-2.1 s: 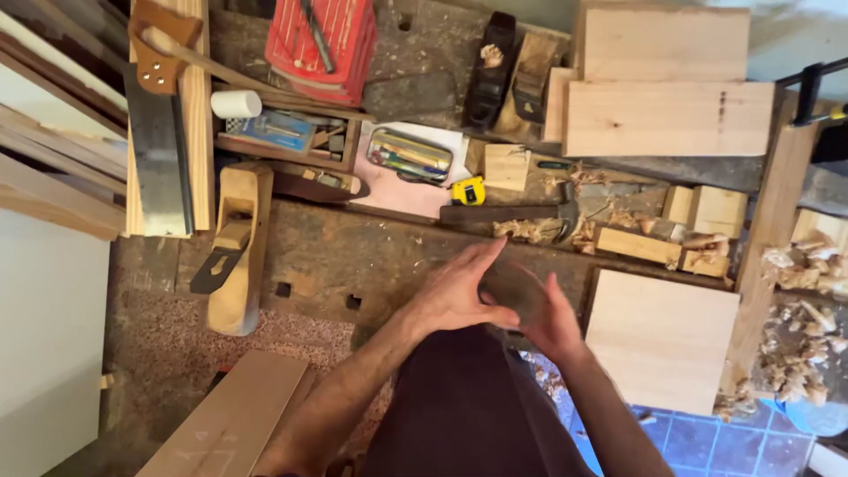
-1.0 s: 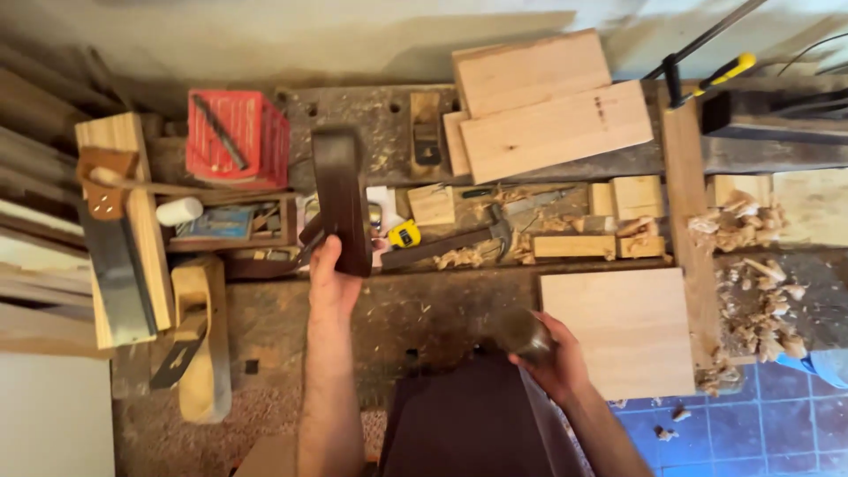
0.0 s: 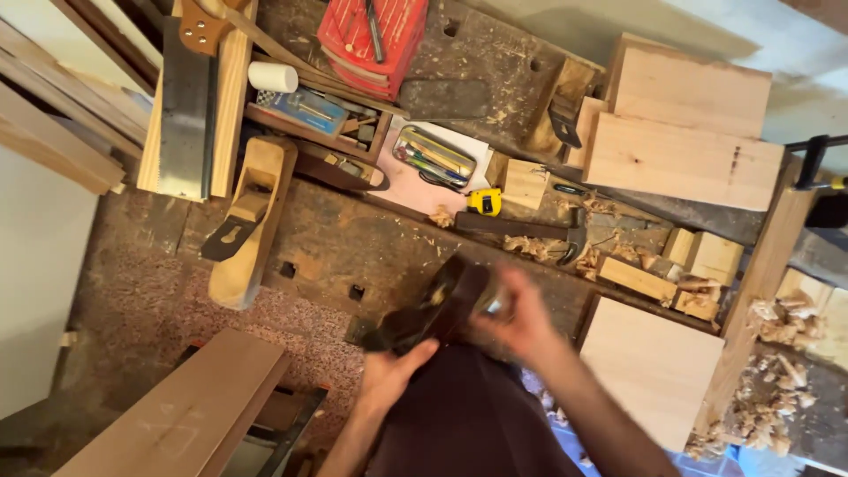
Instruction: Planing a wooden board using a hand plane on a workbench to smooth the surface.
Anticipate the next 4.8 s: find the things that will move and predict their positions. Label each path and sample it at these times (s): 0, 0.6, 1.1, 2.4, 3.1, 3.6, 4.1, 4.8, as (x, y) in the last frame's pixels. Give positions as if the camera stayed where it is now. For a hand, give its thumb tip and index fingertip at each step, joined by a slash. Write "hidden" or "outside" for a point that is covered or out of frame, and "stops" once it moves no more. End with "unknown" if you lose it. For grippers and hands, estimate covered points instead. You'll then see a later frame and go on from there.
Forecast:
dark wooden hand plane: (431, 309) (324, 329) (310, 335) (329, 294) (295, 318) (303, 302) (425, 308) (662, 422)
small round jar: (492, 299) (518, 91) (525, 87) stops
gray rectangular tin lid: (444, 98) (444, 98) (444, 98) (444, 98) (452, 105) (436, 157) (419, 148) (419, 148)
left hand: (433, 343)/(421, 317) (344, 361)/(334, 345) (331, 365)/(323, 352) (346, 330)/(339, 312) (323, 351)/(314, 333) (329, 335)/(324, 320) (404, 338)/(395, 307) (591, 418)/(597, 386)
right hand: (473, 320)/(497, 265) (484, 106)/(525, 72) (445, 203)/(419, 191) (563, 441)/(550, 417) (453, 137)/(447, 75) (439, 189)/(448, 143) (510, 284)/(532, 264) (641, 404)/(660, 393)

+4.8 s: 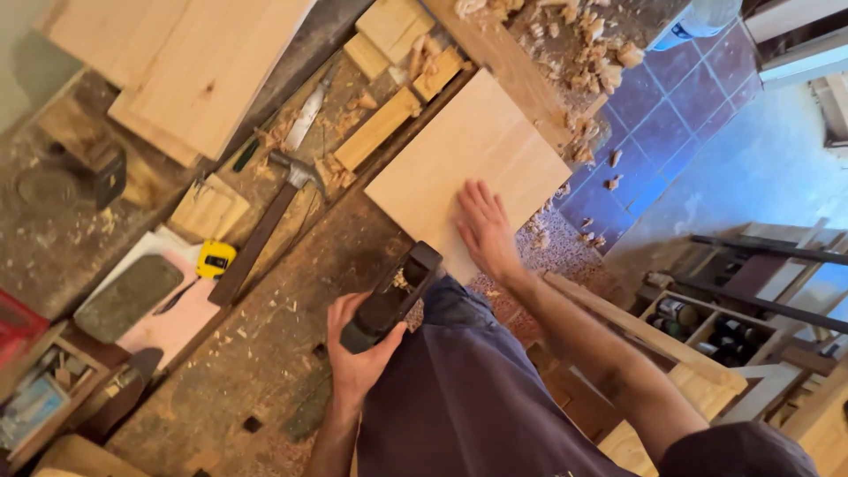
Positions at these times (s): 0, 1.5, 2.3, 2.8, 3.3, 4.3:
dark wooden hand plane: (391, 297) (461, 163) (442, 189) (544, 96) (456, 146) (484, 93)
left hand: (401, 322)/(374, 299) (458, 186)/(464, 142) (443, 209)/(447, 162) (532, 119)/(542, 64) (453, 159)/(451, 125) (477, 129)/(473, 76)
right hand: (455, 224)/(459, 192) (494, 132)/(483, 134) (476, 152)/(466, 161) (582, 56)/(576, 65) (499, 113)/(478, 122) (516, 43)/(504, 66)

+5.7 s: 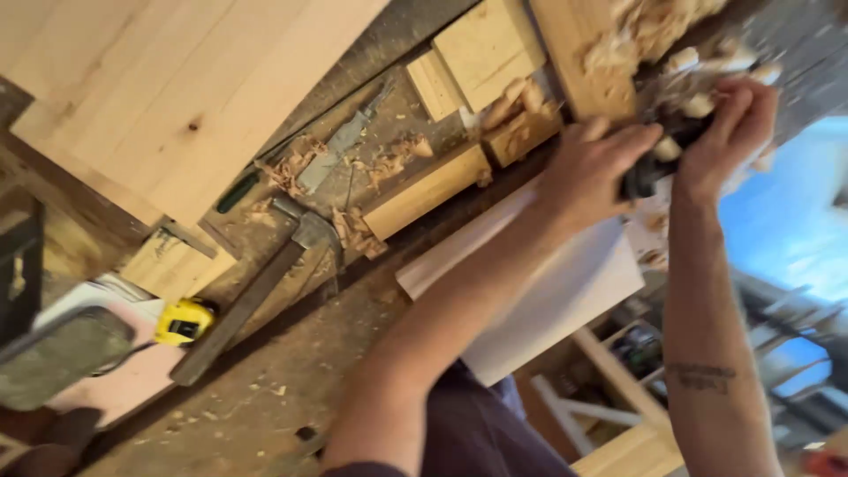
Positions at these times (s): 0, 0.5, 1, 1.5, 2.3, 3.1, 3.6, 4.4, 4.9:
dark wooden hand plane: (673, 148) (440, 322) (501, 281) (614, 211) (596, 240) (532, 303) (689, 219) (644, 276) (630, 222)
left hand: (633, 207)/(649, 136) (440, 335)/(453, 289) (498, 317)/(514, 260) (600, 248)/(636, 183) (576, 269)/(608, 213) (515, 332)/(540, 275) (653, 245)/(701, 197) (624, 317)/(662, 261) (593, 259)/(630, 204)
right hand: (731, 93)/(704, 101) (508, 264)/(478, 267) (548, 228)/(539, 233) (697, 150)/(688, 131) (672, 183)/(649, 173) (589, 253)/(578, 243) (780, 171)/(756, 166) (702, 241)/(684, 237) (717, 186)/(677, 185)

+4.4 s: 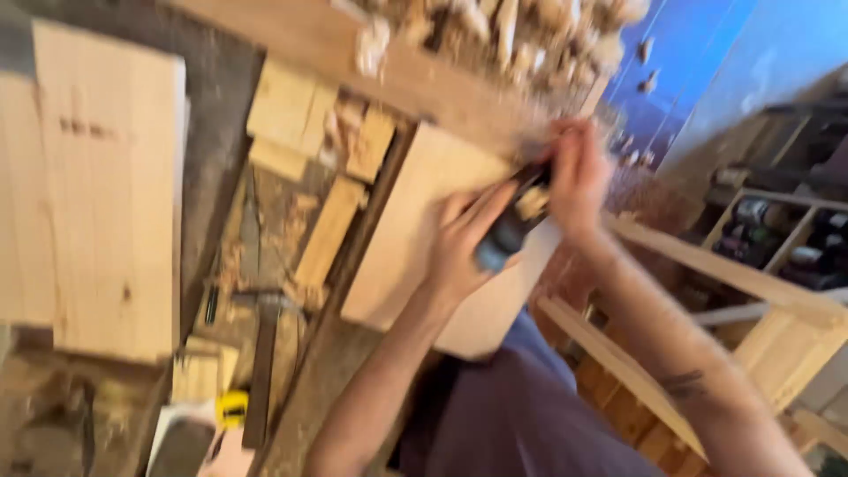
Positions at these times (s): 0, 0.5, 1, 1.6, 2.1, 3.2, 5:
dark wooden hand plane: (521, 212) (469, 176) (383, 380) (419, 278) (435, 158) (321, 358) (508, 142)
left hand: (523, 260)/(510, 195) (474, 219)/(454, 162) (396, 388)/(376, 347) (431, 315)/(398, 256) (447, 196)/(417, 132) (342, 368)/(309, 330) (501, 197)/(488, 131)
right hand: (564, 145)/(549, 150) (515, 100)/(491, 117) (406, 318)/(392, 313) (448, 209)/(443, 214) (465, 62)/(445, 56) (324, 295)/(320, 289) (552, 61)/(538, 81)

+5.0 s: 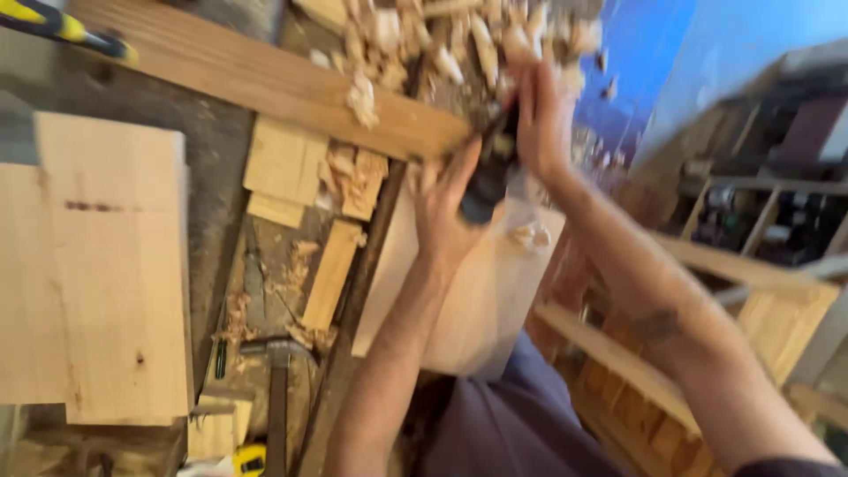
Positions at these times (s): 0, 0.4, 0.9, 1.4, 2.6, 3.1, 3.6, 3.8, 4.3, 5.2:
dark wooden hand plane: (494, 162) (433, 386) (462, 291) (530, 131) outside outside outside outside outside outside
left hand: (494, 212)/(475, 154) (445, 390)/(424, 351) (472, 318)/(446, 275) (522, 174)/(508, 115) outside outside outside outside outside outside
right hand: (525, 86)/(514, 104) (457, 316)/(445, 318) (483, 225)/(475, 224) (581, 47)/(565, 46) (476, 374)/(467, 331) (474, 397)/(458, 355) (400, 297)/(400, 243) (392, 344)/(378, 296) (462, 440)/(430, 405) (470, 412)/(451, 385)

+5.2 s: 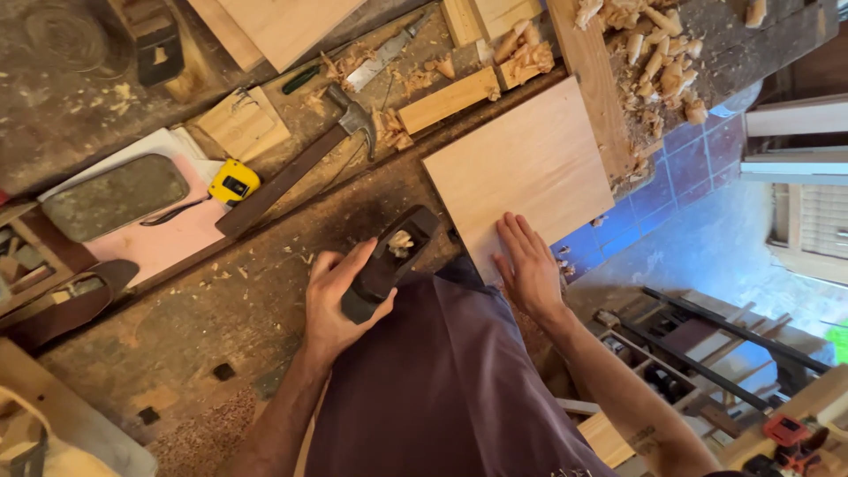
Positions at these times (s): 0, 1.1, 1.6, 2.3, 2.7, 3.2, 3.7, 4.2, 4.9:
dark wooden hand plane: (391, 262) (595, 92) (578, 124) (538, 182) (579, 163) (364, 282) (323, 295) (321, 304) (331, 293)
square light wooden board: (518, 178) (518, 178) (518, 178) (518, 178) (518, 178) (518, 178) (486, 200) (478, 209) (480, 164)
left hand: (392, 289)/(375, 238) (577, 128)/(597, 70) (570, 141)/(585, 97) (537, 206)/(541, 161) (574, 189)/(583, 141) (375, 304)/(352, 264) (341, 313)/(299, 286) (338, 322)/(298, 296) (352, 314)/(311, 286)
right hand: (493, 252)/(497, 222) (648, 39)/(631, 51) (618, 91)/(597, 103) (571, 154)/(561, 157) (625, 129)/(605, 128) (537, 168)/(574, 133) (539, 176)/(604, 164) (538, 249)/(573, 249) (496, 245)/(475, 285)

